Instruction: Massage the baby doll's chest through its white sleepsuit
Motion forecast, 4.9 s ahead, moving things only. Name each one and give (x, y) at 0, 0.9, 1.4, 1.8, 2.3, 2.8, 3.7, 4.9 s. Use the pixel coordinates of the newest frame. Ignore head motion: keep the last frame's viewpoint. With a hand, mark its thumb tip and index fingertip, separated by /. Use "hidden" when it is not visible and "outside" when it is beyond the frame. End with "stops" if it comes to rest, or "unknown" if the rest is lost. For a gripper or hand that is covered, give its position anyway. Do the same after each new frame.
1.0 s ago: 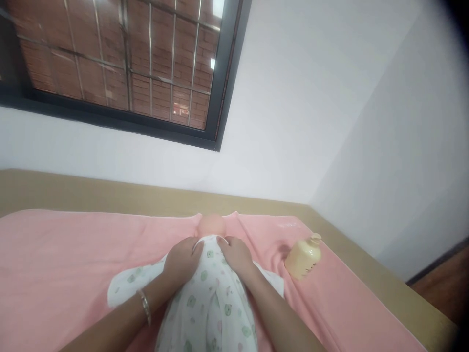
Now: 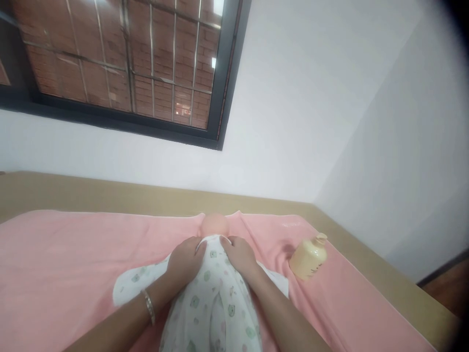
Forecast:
right hand: (224, 237)/(226, 251) (218, 244)/(224, 254) (217, 247)/(221, 254) (220, 242)/(224, 252) (219, 247)/(222, 253) (220, 251)/(222, 257) (224, 236)/(227, 252) (225, 237)/(228, 255)

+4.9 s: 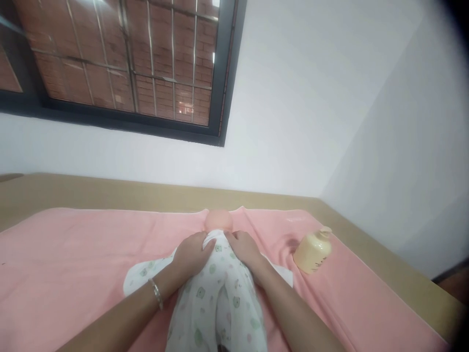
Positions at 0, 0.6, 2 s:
left hand: (213, 238)/(209, 247) (214, 245)/(213, 234) (251, 317)/(239, 331)
right hand: (228, 231)/(230, 249) (232, 231)/(232, 244) (207, 265)/(202, 242)

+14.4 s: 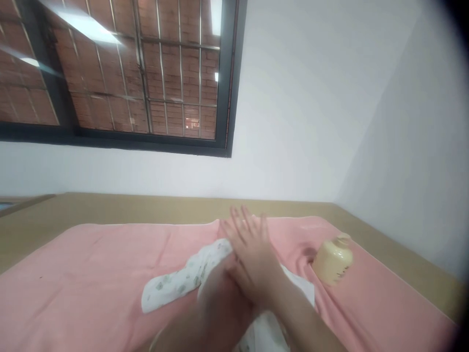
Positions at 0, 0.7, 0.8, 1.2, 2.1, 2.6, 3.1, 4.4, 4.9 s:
left hand: (240, 237)/(257, 235) (229, 247)/(223, 253) (230, 248)/(224, 254) (231, 245)/(225, 257) (228, 246)/(224, 260) stops
right hand: (226, 254)/(224, 222) (240, 239)/(243, 254) (240, 240)/(244, 255) (238, 241)/(242, 258) (239, 247)/(241, 258) (238, 248)/(242, 259) (240, 248)/(242, 259) (225, 282)/(230, 250) (219, 309)/(212, 274)

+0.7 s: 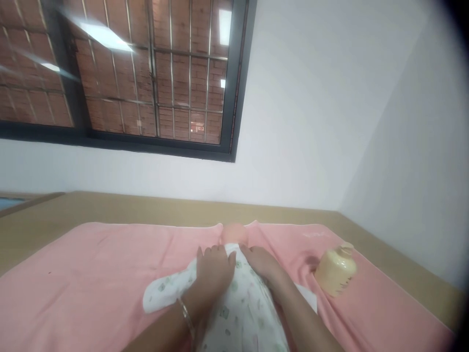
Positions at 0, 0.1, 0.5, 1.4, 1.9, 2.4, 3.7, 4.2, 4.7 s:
baby doll in white patterned sleepsuit: (239, 297) (239, 298) (238, 298) (235, 297) (234, 302) (235, 301) (232, 301) (232, 303) (233, 305)
right hand: (242, 243)/(245, 258) (243, 244)/(246, 260) (240, 245)/(244, 262) (241, 251)/(243, 263) (241, 252)/(244, 264) (243, 252)/(245, 264) (227, 285)/(233, 254) (221, 312)/(215, 277) (217, 280)/(210, 263)

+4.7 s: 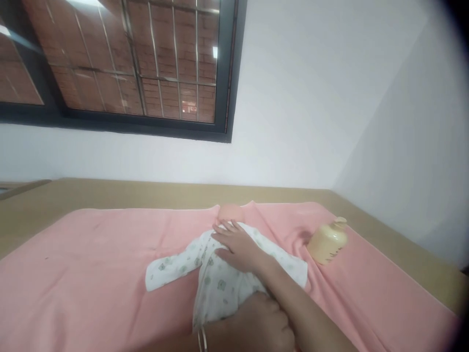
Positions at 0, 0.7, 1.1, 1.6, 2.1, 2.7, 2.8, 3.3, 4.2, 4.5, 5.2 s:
left hand: outside/(298, 341) (289, 326)/(284, 315) (221, 224)/(223, 227) (226, 235)/(225, 240) (224, 231)/(226, 237) (224, 232)/(222, 242) (223, 231)/(223, 241) (232, 231)/(227, 242) (231, 230)/(226, 240) stops
right hand: (215, 258)/(208, 243) (227, 261)/(212, 261) (230, 268)/(227, 259) (240, 227)/(243, 240) (240, 228)/(243, 241) (241, 233)/(242, 241) (240, 232)/(242, 241) (239, 231)/(241, 240) stops

